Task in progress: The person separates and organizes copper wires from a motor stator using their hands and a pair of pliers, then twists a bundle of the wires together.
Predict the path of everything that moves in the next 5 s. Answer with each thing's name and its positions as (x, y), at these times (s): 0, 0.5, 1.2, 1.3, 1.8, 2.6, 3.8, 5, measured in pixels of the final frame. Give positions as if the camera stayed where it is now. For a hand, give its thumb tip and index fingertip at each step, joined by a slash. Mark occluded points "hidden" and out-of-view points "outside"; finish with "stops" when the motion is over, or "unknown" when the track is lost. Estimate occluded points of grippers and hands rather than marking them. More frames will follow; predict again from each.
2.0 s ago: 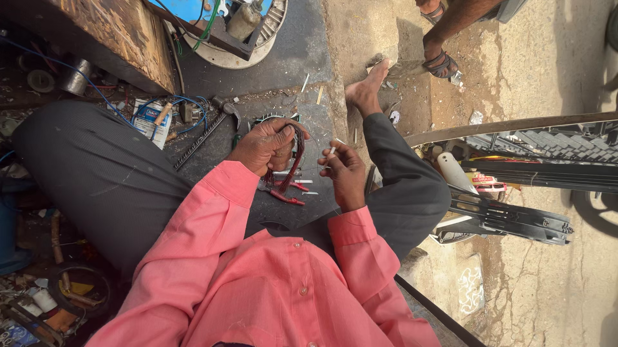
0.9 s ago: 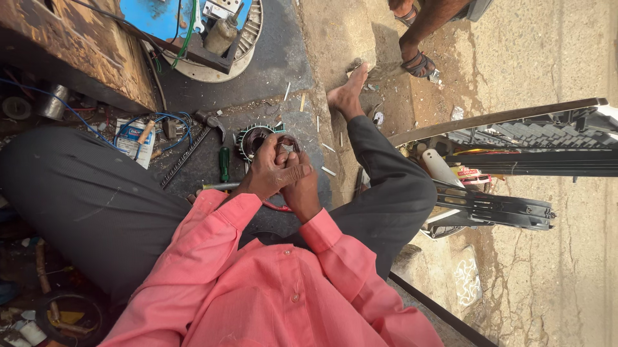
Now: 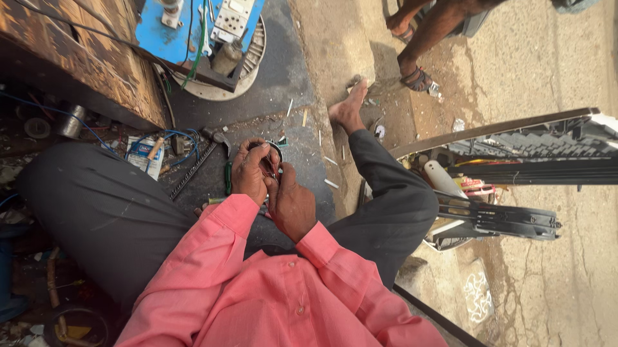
copper wire bundle: (269, 169) (282, 155) (298, 185) (298, 187) (302, 157) (296, 157) (305, 175) (293, 152)
left hand: (264, 147)/(262, 143) (289, 197)/(294, 143) (304, 199)/(290, 189) (307, 201)/(294, 198) (293, 165)/(288, 177) (285, 171)/(278, 168) (294, 187)/(295, 157) (282, 160)/(275, 158)
right hand: (268, 180)/(283, 164) (299, 173)/(311, 172) (300, 196)/(312, 185) (299, 195)/(312, 184) (317, 173)/(309, 182) (294, 186)/(292, 183) (319, 155)/(310, 164) (296, 177)/(292, 180)

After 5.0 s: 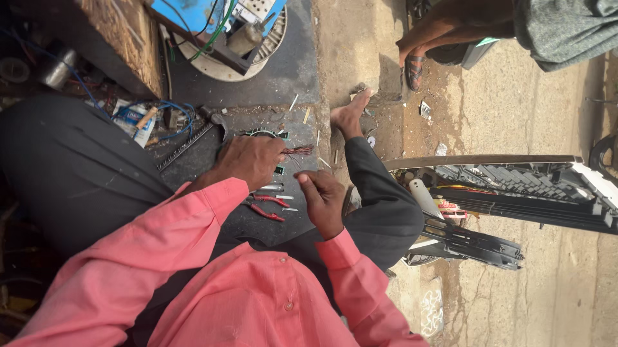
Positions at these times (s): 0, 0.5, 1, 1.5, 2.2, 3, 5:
copper wire bundle: (296, 150) (304, 163) (289, 168) (296, 167) (284, 200) (276, 202) outside
left hand: (284, 157)/(277, 153) (296, 170)/(293, 164) (280, 177)/(273, 170) (278, 171)/(277, 167) (272, 199)/(271, 196) (273, 210)/(277, 216) unknown
right hand: (296, 176)/(290, 179) (302, 171)/(298, 174) (300, 170)/(303, 166) (302, 164)/(308, 152) (284, 200)/(285, 221) (286, 209)/(295, 202) (297, 215)/(301, 204)

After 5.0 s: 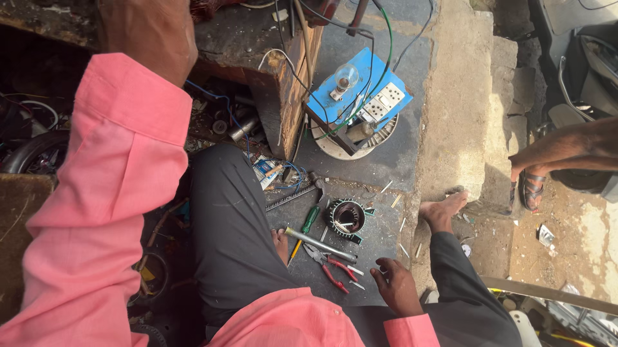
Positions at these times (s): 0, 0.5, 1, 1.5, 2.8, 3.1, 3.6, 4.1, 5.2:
green finned motor stator: (347, 218) (347, 218) (347, 218) (355, 206) (359, 211) (362, 215) (361, 217) (361, 217) (358, 212)
left hand: (166, 2)/outside (298, 161)/(303, 149) (346, 208)/(348, 204) (361, 218)/(358, 204) (361, 219)/(367, 202) (355, 220)/(360, 208) (350, 215)/(361, 206) (354, 222)/(364, 199) (350, 210)/(355, 212)
right hand: (372, 270)/(378, 262) (374, 265)/(382, 257) (369, 239)/(377, 231) (357, 246)/(369, 227) (369, 215)/(375, 215) (367, 218)/(375, 216) (363, 224)/(378, 195) (361, 227)/(373, 189) (359, 221)/(373, 191)

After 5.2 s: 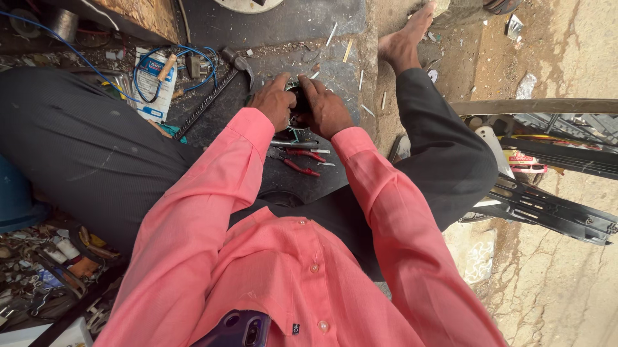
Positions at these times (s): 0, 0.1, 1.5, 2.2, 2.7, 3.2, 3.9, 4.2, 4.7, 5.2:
left hand: (284, 109)/(291, 109) (282, 116)/(291, 114) (244, 116)/(237, 106) (254, 100)/(245, 88) (286, 93)/(285, 89) (284, 98)/(288, 94) (274, 116)/(282, 110) (281, 122)/(285, 117) (287, 132)/(286, 122) (259, 96)/(257, 81)
right hand: (299, 118)/(303, 74) (300, 119)/(302, 73) (294, 114)/(294, 103) (298, 118)/(293, 109) (299, 112)/(297, 105) (307, 108)/(307, 96) (298, 137)/(291, 116) (297, 138)/(291, 112) stops

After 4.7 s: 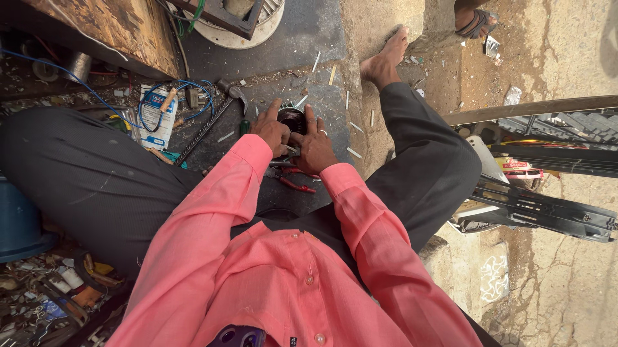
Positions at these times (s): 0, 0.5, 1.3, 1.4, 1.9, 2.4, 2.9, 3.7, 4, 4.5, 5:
green finned motor stator: (292, 123) (288, 127) (291, 126) (290, 128) (291, 124) (289, 122) (288, 125) (280, 126) (284, 120) (277, 129) (309, 143)
left hand: (283, 155)/(282, 145) (255, 122)/(253, 108) (284, 142)/(275, 129) (279, 139)/(276, 130) (281, 127)/(282, 122) (282, 135)/(284, 130) (282, 138)/(286, 130) (282, 144)/(282, 134) (287, 138)/(289, 124) (272, 100)/(265, 95) (268, 156)/(273, 143)
right hand: (292, 159)/(286, 136) (294, 162)/(287, 134) (309, 141)/(310, 124) (302, 141)/(301, 126) (290, 138)/(290, 128) (292, 129)/(292, 123) (319, 120)/(321, 114) (286, 144)/(285, 139) (292, 137)/(287, 129) (283, 141)/(278, 137) (308, 158)/(313, 150)

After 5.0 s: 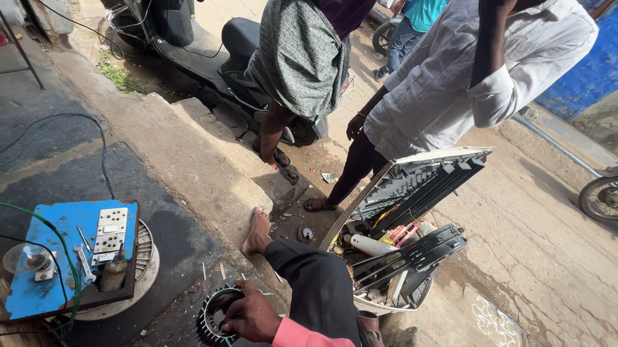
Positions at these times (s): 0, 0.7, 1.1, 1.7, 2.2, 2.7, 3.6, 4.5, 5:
green finned motor stator: (222, 316) (262, 296) (230, 313) (225, 320) (222, 323) (220, 322) (207, 334) (201, 335) (206, 324)
left hand: outside/(199, 337) outside/(215, 334) (228, 331)/(233, 315) (229, 336)/(235, 326) (226, 341)/(225, 337) (198, 320)/(186, 308) (200, 330)/(182, 311) (193, 330)/(181, 316) (194, 329)/(181, 309)
right hand: (227, 330)/(229, 320) (272, 302)/(271, 293) (239, 323)/(236, 310) (234, 332)/(231, 320) (232, 334)/(229, 320) (229, 332)/(227, 315) (218, 324)/(219, 310) (212, 309)/(193, 325) (222, 314)/(202, 324)

